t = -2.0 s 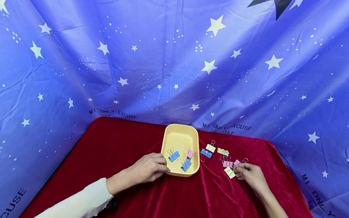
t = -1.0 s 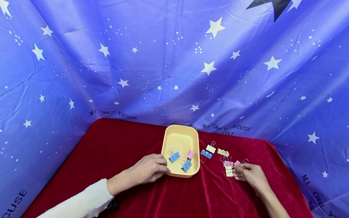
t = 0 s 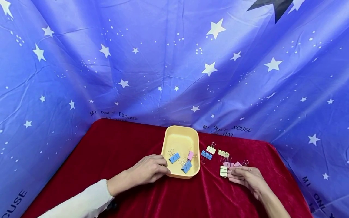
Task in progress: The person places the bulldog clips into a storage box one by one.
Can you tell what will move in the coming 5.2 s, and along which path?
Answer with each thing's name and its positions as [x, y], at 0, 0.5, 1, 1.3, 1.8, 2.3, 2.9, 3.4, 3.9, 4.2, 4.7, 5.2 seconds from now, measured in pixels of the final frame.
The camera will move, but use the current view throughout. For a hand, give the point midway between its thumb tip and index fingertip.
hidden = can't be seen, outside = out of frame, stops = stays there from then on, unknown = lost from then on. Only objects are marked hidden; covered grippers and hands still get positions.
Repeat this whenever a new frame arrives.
pale yellow bulldog clip: [224, 171] [221, 165] [219, 163] [216, 160] [212, 158] [209, 156] [202, 154] [194, 154] [188, 154] [185, 155] [180, 157] [178, 159]
right hand: [236, 171] [232, 166] [230, 162] [229, 159] [226, 157] [221, 154] [213, 152] [206, 152] [199, 152] [196, 154] [192, 155] [189, 157]

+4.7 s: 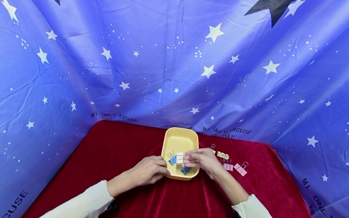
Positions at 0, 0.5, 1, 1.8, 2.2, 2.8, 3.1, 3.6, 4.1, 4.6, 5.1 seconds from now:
pale yellow bulldog clip: [180, 158] [177, 160] [176, 160] [175, 161] [176, 168] [171, 169] stops

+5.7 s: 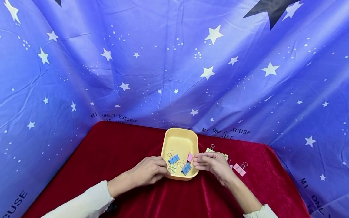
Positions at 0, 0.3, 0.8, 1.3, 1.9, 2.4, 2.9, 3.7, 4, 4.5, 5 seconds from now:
right hand: [201, 158] [204, 158] [209, 159] [214, 159] [221, 160] [226, 163] [232, 162] [241, 162] [244, 162] [250, 164] [254, 165]

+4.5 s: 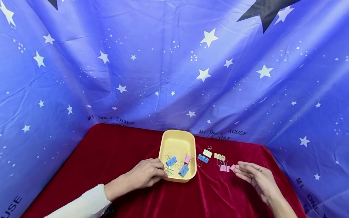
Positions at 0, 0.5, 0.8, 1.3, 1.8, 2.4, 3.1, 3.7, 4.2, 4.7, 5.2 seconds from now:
right hand: [246, 164] [250, 166] [252, 166] [254, 165] [254, 165] [248, 166] [245, 164] [248, 166] [249, 166] [247, 165] [243, 164]

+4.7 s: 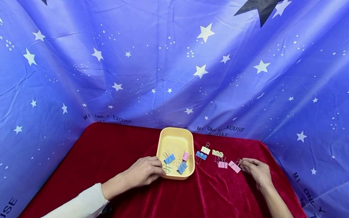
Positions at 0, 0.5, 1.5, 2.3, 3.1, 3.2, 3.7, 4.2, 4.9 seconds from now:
pink bulldog clip: [234, 167] [235, 167] [235, 167] [236, 169] [235, 165] [235, 165] [235, 161] [234, 157] [230, 154]

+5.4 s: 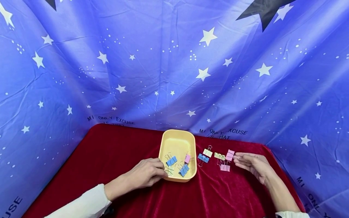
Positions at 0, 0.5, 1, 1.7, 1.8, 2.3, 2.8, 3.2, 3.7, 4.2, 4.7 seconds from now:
pink bulldog clip: [230, 156] [226, 153] [222, 152] [213, 153] [213, 153] [210, 152] [205, 149] [201, 147] [194, 145] [190, 144] [187, 143]
right hand: [244, 155] [239, 153] [234, 151] [225, 151] [224, 151] [221, 151] [216, 148] [211, 146] [205, 144] [201, 143] [198, 143]

